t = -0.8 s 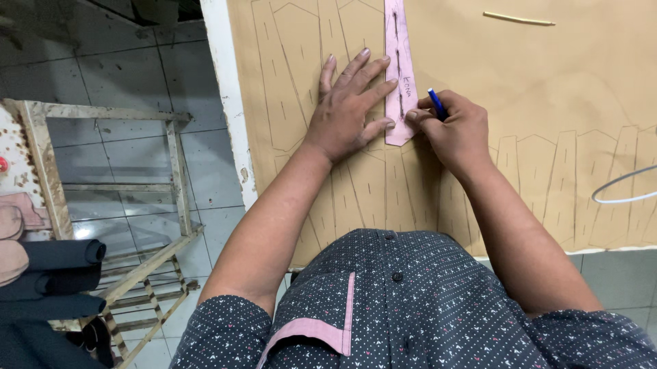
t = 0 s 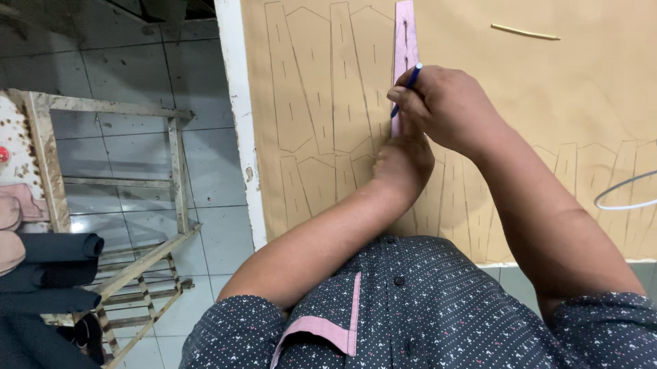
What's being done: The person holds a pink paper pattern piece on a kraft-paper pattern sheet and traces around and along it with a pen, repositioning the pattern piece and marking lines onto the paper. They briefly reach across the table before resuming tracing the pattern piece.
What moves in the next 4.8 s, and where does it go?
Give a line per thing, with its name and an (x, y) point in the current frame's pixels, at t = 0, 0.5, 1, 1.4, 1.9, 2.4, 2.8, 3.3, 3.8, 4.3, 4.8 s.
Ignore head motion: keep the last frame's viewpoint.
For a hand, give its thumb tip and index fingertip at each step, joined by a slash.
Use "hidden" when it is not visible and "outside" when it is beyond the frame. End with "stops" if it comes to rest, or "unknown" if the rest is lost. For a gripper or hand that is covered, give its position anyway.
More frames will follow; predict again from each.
pink paper pattern piece: (407, 62) (410, 71) (410, 72) (409, 74) (409, 76) (408, 77) (408, 78) (407, 79) (408, 79) (408, 80) (402, 77)
blue pen: (408, 86) (402, 4) outside (462, 127) (448, 155) (424, 163) (440, 138) (444, 69) (442, 51) (458, 53) (424, 91)
left hand: (406, 149)/(406, 121) (402, 128)/(405, 110) (401, 128)/(404, 112) (394, 123)/(401, 99) (397, 131)/(405, 93) (393, 119)/(393, 103) (395, 122)/(393, 103) (396, 123)/(394, 104) (396, 124)/(395, 103) (397, 121)/(397, 88) (390, 107)/(394, 65)
right hand: (392, 93)/(403, 95) outside outside (447, 121)/(453, 121) (433, 151)/(439, 148) (412, 163)/(414, 156) (426, 135)/(430, 129) (429, 66)/(436, 62) (431, 50)/(435, 45) (445, 49)/(444, 53) (402, 96)/(412, 85)

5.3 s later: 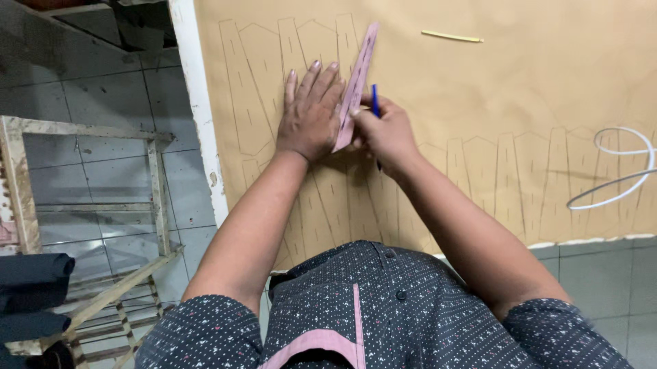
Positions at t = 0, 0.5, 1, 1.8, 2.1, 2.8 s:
pink paper pattern piece: (356, 90) (422, 129) (386, 75) (376, 75) stops
blue pen: (376, 109) (476, 104) (417, 52) (406, 118) (410, 117) (409, 106)
left hand: (337, 112)/(341, 83) (335, 115)/(336, 86) (344, 118)/(335, 82) (348, 114)/(349, 81) (369, 117)/(359, 75) (377, 132)/(358, 69)
right hand: (357, 110)/(353, 104) (439, 108)/(415, 102) (388, 73)/(410, 42) (391, 126)/(393, 103) (397, 124)/(392, 103) (398, 122)/(391, 89)

